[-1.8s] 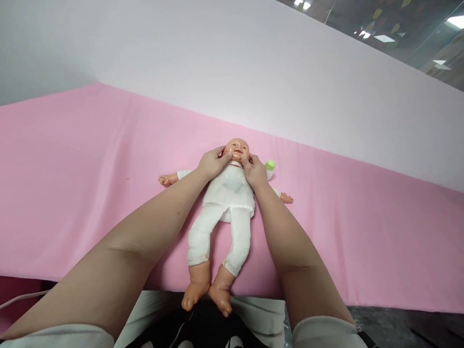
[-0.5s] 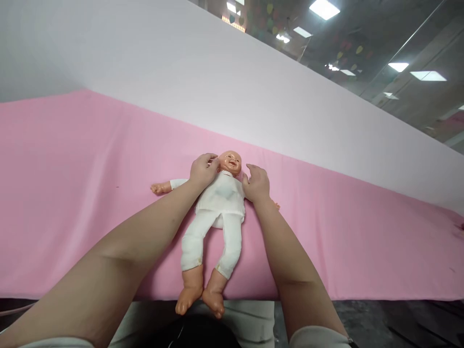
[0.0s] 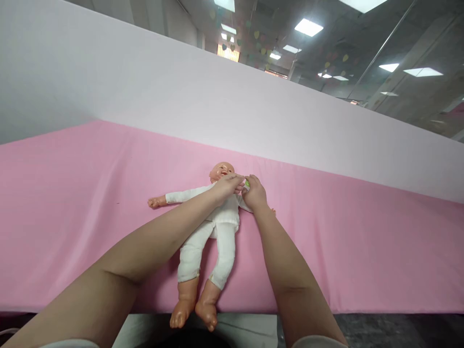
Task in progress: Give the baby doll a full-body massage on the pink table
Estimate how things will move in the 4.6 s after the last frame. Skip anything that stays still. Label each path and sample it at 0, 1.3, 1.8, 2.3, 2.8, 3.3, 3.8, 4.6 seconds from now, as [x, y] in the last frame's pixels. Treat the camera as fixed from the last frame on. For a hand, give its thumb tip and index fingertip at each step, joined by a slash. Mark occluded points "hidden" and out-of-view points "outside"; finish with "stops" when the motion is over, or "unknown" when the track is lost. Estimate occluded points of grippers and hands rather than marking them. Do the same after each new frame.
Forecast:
left hand: [246, 177]/[243, 180] [215, 159]/[232, 168] [202, 154]/[226, 162] [197, 150]/[220, 163] [208, 158]/[231, 167] [190, 152]/[215, 158] [211, 162]/[231, 170] [212, 187]/[211, 191]
right hand: [246, 189]/[245, 177] [207, 193]/[213, 171] [190, 207]/[200, 175] [194, 204]/[202, 179] [193, 205]/[205, 172] [187, 212]/[197, 179] [195, 203]/[211, 175] [216, 220]/[210, 212]

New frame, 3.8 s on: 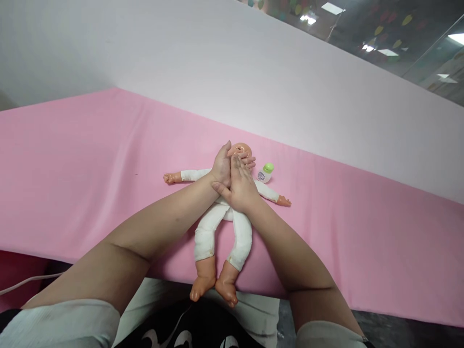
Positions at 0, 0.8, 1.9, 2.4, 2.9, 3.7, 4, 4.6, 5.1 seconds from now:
left hand: [230, 140]/[251, 151] [228, 167]/[227, 173] [233, 187]/[237, 185] [239, 198]/[248, 185] [228, 175]/[231, 172] [231, 180]/[235, 175] [245, 222]/[254, 218] [228, 177]/[233, 172] [226, 172]/[228, 176]
right hand: [211, 182]/[230, 154] [232, 203]/[226, 193] [255, 189]/[247, 175] [254, 192]/[247, 179] [229, 215]/[219, 203] [254, 189]/[247, 176] [256, 190]/[249, 180] [252, 192]/[247, 181] [211, 248]/[200, 227]

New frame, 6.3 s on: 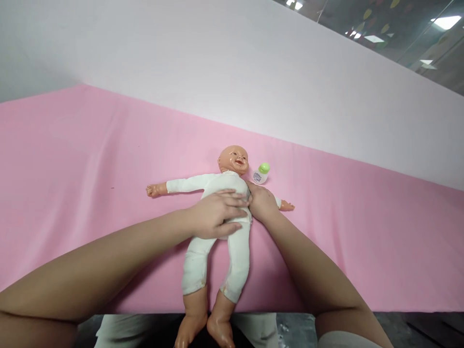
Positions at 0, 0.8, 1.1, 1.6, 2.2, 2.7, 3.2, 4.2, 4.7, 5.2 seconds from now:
left hand: [240, 227]/[251, 219] [217, 178]/[223, 177] [217, 179]/[222, 177] [209, 183]/[214, 180] [184, 178]/[175, 166] [179, 169]/[171, 158] [171, 167]/[170, 162] [164, 166]/[169, 166] [170, 169]/[169, 167] [164, 171]/[167, 170]
right hand: [251, 195]/[242, 184] [215, 249]/[204, 228] [218, 237]/[211, 206] [244, 198]/[248, 183] [275, 201]/[277, 193] [281, 199]/[283, 191] [287, 191]/[288, 186] [288, 192]/[288, 191] [287, 192]/[291, 196] [291, 194]/[291, 194]

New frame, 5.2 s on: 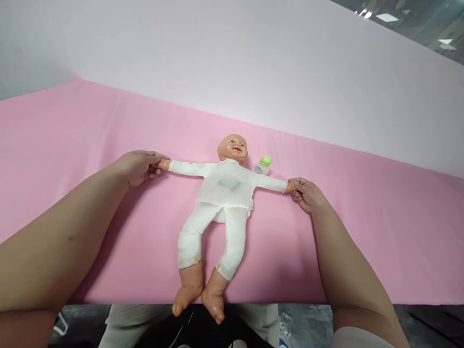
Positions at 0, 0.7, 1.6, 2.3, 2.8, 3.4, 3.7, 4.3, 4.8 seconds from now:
left hand: [163, 162]/[167, 161] [164, 160]/[163, 159] [168, 157]/[168, 157] [170, 163]/[166, 159] [165, 160]/[167, 157] [165, 157]/[164, 160] [162, 158]/[169, 157] [171, 159]/[167, 157] [168, 157]/[168, 151]
right hand: [291, 182]/[291, 183] [290, 176]/[293, 183] [288, 175]/[289, 184] [285, 181]/[288, 183] [288, 180]/[288, 177] [286, 178]/[290, 184] [289, 175]/[287, 179] [282, 183]/[288, 185] [286, 175]/[287, 177]

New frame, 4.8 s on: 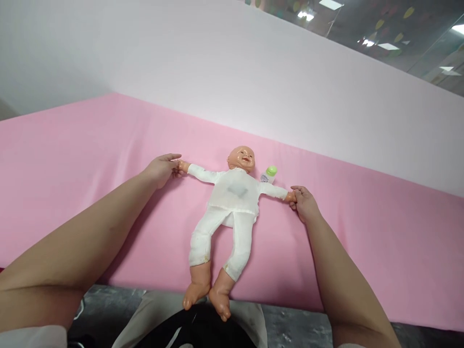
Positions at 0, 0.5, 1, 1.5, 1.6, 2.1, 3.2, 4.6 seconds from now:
left hand: [183, 164]/[184, 158] [200, 163]/[197, 166] [222, 201]/[235, 191] [206, 170]/[204, 171] [198, 164]/[193, 171] [208, 172]/[205, 172] [196, 169]/[191, 167] [196, 169]/[191, 158]
right hand: [292, 187]/[292, 189] [280, 189]/[282, 189] [253, 207]/[246, 198] [280, 188]/[286, 179] [287, 184]/[289, 183] [275, 191]/[284, 181] unknown

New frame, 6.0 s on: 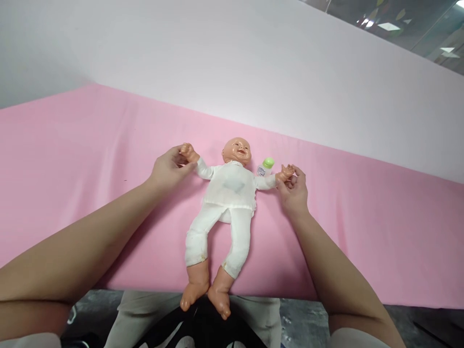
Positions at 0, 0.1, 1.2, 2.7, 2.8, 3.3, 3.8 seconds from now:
left hand: [196, 166]/[193, 155] [209, 179]/[209, 163] unknown
right hand: [276, 181]/[289, 168] [262, 191]/[268, 176] [279, 178]/[291, 171] [268, 186]/[280, 170] [256, 196]/[259, 180] [263, 187]/[268, 172] [280, 181]/[290, 174]

